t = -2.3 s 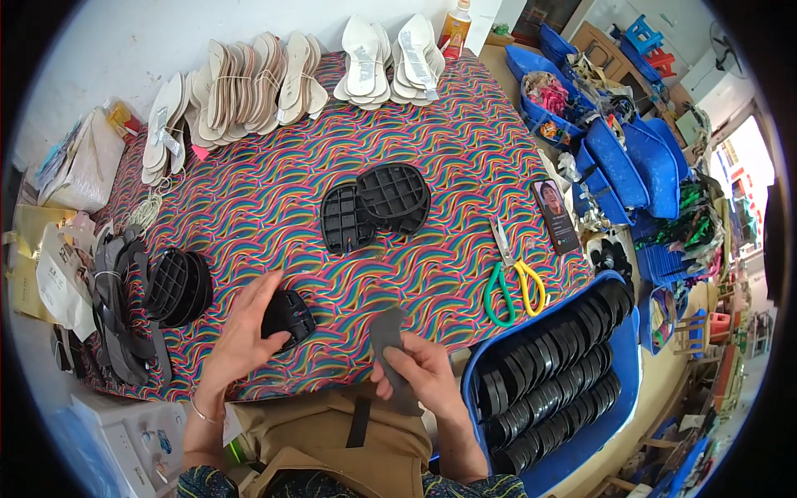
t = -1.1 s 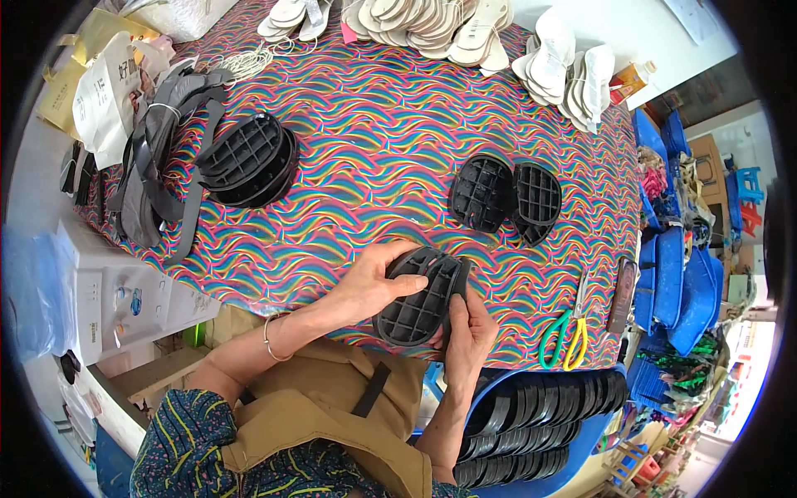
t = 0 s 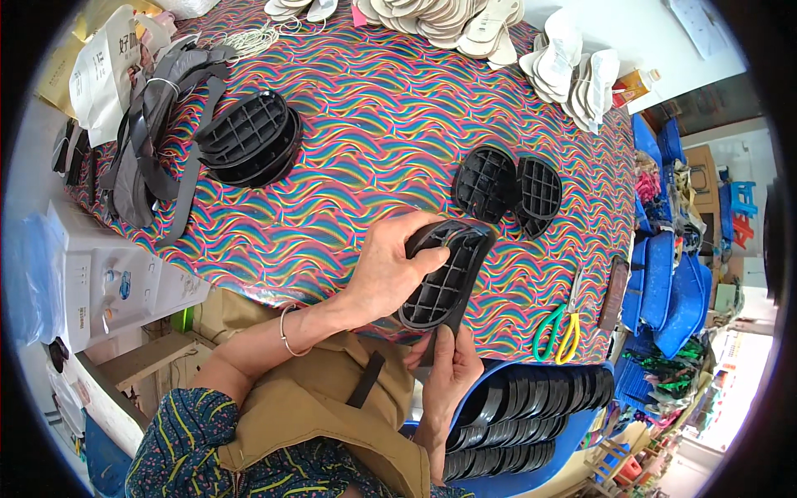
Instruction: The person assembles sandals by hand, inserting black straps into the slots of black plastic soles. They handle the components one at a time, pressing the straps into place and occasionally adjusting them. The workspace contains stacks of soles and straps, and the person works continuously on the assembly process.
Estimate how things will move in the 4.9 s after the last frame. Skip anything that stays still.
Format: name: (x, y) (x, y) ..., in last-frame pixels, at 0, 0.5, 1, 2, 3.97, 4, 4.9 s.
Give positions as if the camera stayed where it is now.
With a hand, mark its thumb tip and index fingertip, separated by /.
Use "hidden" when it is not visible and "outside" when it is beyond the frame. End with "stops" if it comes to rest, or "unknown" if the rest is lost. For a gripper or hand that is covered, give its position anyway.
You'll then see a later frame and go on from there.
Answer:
black plastic heel block: (445, 276) (450, 279) (459, 311) (420, 336) (458, 300) (458, 300) (465, 306)
dark gray wrapping strip: (461, 305) (466, 310) (494, 295) (437, 347) (474, 258) (474, 258) (482, 272)
left hand: (444, 257)/(450, 230) (448, 256)/(452, 228) (422, 336)/(433, 292) (383, 330)/(461, 283) (461, 280)/(484, 246) (462, 280)/(485, 245) (469, 290)/(490, 258)
right hand: (444, 330)/(431, 321) (449, 331)/(441, 314) (479, 321)/(476, 301) (455, 356)/(450, 352) (449, 333)/(452, 309) (447, 332)/(452, 308) (435, 348)/(440, 325)

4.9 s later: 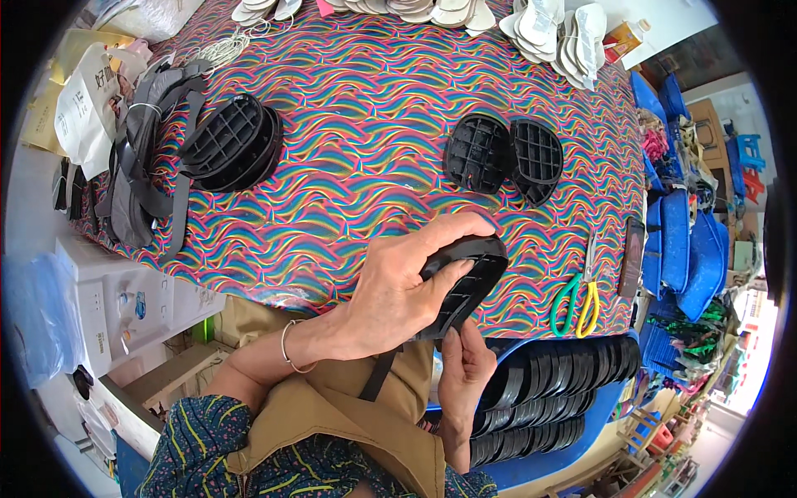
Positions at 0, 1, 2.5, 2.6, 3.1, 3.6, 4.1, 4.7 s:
black plastic heel block: (463, 286) (425, 277) (501, 290) (499, 289) (478, 294) (465, 297) (442, 314) (420, 331)
dark gray wrapping strip: (483, 247) (438, 225) (529, 246) (528, 244) (505, 250) (492, 254) (475, 276) (449, 292)
left hand: (467, 268)/(485, 230) (430, 259)/(419, 215) (437, 272)/(462, 244) (449, 285)/(460, 255) (444, 274)/(451, 252) (468, 269)/(470, 244) (464, 302)/(486, 260) (451, 320)/(481, 267)
right hand: (445, 332)/(448, 307) (462, 301)/(456, 268) (544, 298)/(535, 269) (542, 295)/(531, 267) (522, 298)/(519, 275) (497, 297)/(500, 270) (497, 316)/(487, 285) (465, 300)/(461, 280)

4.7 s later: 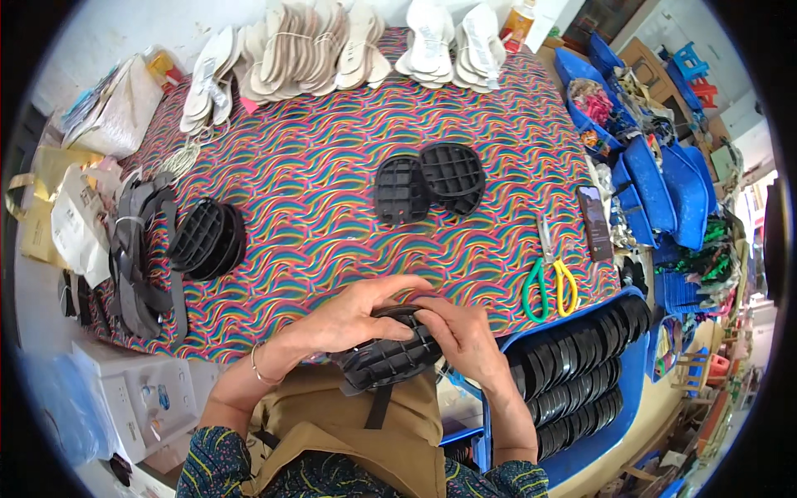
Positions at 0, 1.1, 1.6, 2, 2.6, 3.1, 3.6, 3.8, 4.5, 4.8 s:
black plastic heel block: (390, 352) (393, 319) (397, 319) (403, 320) (404, 326) (406, 307) (412, 311) (415, 309) (404, 298) (412, 291)
dark gray wrapping strip: (405, 312) (409, 278) (412, 275) (415, 285) (418, 295) (407, 302) (410, 307) (412, 306) (403, 292) (411, 285)
left hand: (411, 335)/(428, 283) (399, 301)/(397, 248) (401, 296)/(394, 247) (404, 299)/(401, 262) (402, 317)/(407, 287) (387, 311)/(399, 246) (395, 313)/(408, 253) (396, 310)/(409, 249) (397, 307)/(383, 234) (396, 296)/(397, 272)
right hand: (420, 315)/(413, 300) (436, 300)/(431, 273) (436, 295)/(431, 267) (438, 295)/(433, 275) (441, 306)/(441, 288) (440, 320)/(446, 297) (410, 322)/(413, 290) (406, 316)/(411, 280) (410, 307)/(414, 280) (410, 302)/(416, 278)

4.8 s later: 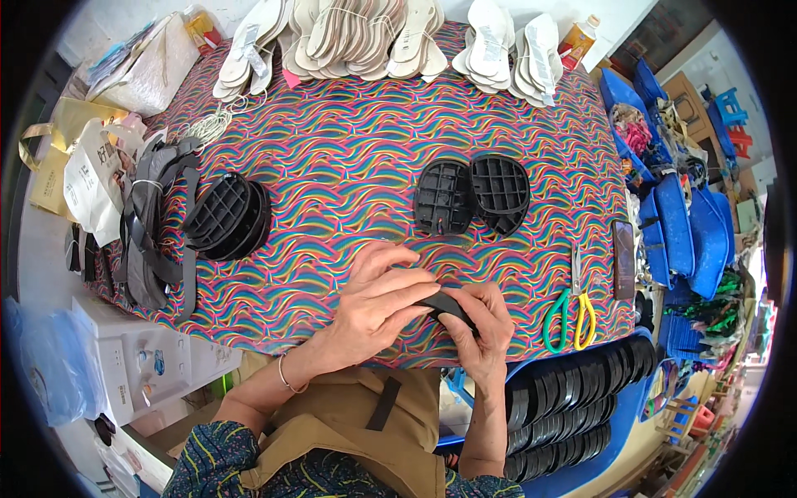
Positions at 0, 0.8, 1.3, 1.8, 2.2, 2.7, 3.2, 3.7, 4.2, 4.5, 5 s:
black plastic heel block: (443, 309) (441, 301) (456, 305) (456, 302) (459, 301) (457, 302) (459, 308) (451, 307) stops
dark gray wrapping strip: (443, 303) (444, 293) (466, 288) (457, 297) (460, 297) (458, 299) (460, 305) (453, 303) stops
left hand: (426, 311)/(433, 288) (423, 292)/(412, 285) (450, 296)/(454, 273) (426, 308)/(455, 281) (428, 307)/(458, 283) (433, 306)/(463, 283) (441, 308)/(465, 297) (439, 308)/(458, 296) (439, 305)/(457, 290) (440, 303)/(455, 284) (446, 306)/(465, 293)
right hand: (438, 318)/(449, 295) (442, 306)/(456, 283) (485, 306)/(475, 290) (468, 316)/(476, 297) (465, 312)/(480, 309) (461, 313)/(476, 307) (458, 314)/(478, 325) stops

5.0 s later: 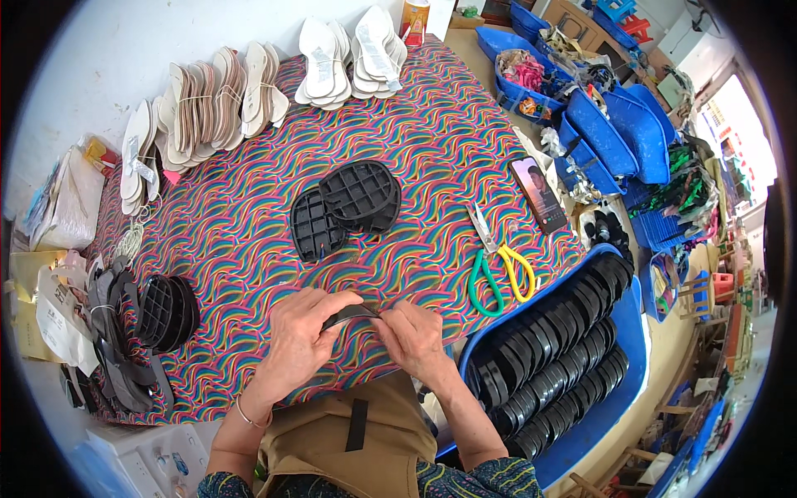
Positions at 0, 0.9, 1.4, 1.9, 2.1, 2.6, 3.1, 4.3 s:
black plastic heel block: (351, 316) (364, 346) (391, 308) (383, 318) (382, 317) (384, 323) (379, 322) (353, 353)
dark gray wrapping strip: (351, 311) (389, 360) (404, 350) (382, 274) (378, 276) (376, 282) (367, 286) (342, 322)
left hand: (349, 319)/(355, 301) (343, 377)/(374, 373) (346, 312)/(368, 314) (347, 306)/(361, 309) (353, 315)/(371, 319) (368, 335)/(373, 295) (384, 355)/(361, 303) (343, 332)/(352, 324)
right hand: (375, 321)/(387, 324) (391, 310)/(374, 314) (435, 305)/(422, 291) (428, 317)/(418, 303) (431, 309)/(418, 297) (428, 303)/(409, 296) (422, 301)/(402, 294) (374, 330)/(367, 320)

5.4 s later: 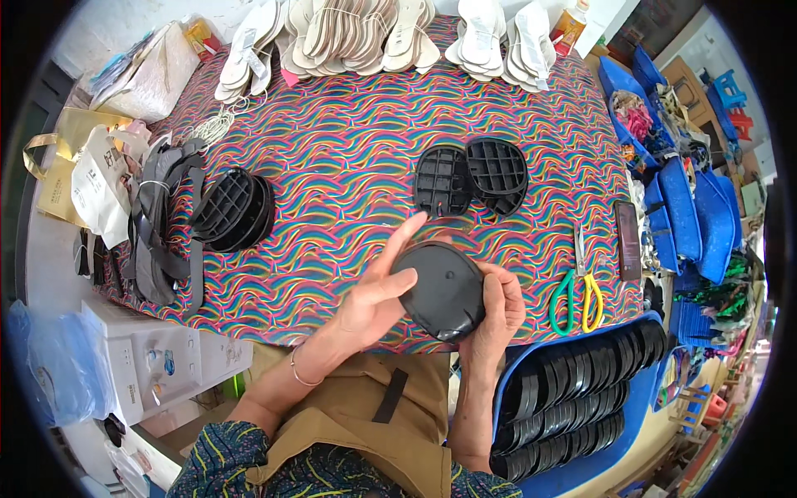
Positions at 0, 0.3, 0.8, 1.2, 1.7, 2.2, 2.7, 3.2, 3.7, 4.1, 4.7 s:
black plastic heel block: (440, 290) (429, 280) (425, 276) (366, 226) (234, 197) (227, 196) (235, 207) stops
dark gray wrapping strip: (437, 245) (404, 306) (418, 314) (378, 215) (252, 185) (244, 186) (255, 220) stops
dark gray wrapping strip: hidden hidden hidden (160, 244) (160, 244) (160, 244) (160, 244) (197, 229) (197, 237) (190, 253) (175, 213)
left hand: (407, 263)/(435, 221) (403, 232)/(437, 215) (394, 229)/(426, 219) (394, 241)/(381, 178) (263, 211)/(240, 145) (242, 209)/(241, 142) (257, 186)/(235, 144) (204, 225)/(194, 224) (198, 223)/(189, 218) (186, 238)/(172, 214) (171, 237)/(162, 219)
right hand: (496, 275)/(485, 268) (472, 288)/(471, 264) (426, 300)/(458, 255) (463, 285)/(458, 263) (438, 288)/(435, 279) (436, 287)/(431, 280) (437, 289)/(433, 280) (435, 289)/(431, 280) (421, 292)/(419, 282) (414, 292)/(415, 280) (392, 302)/(395, 282)

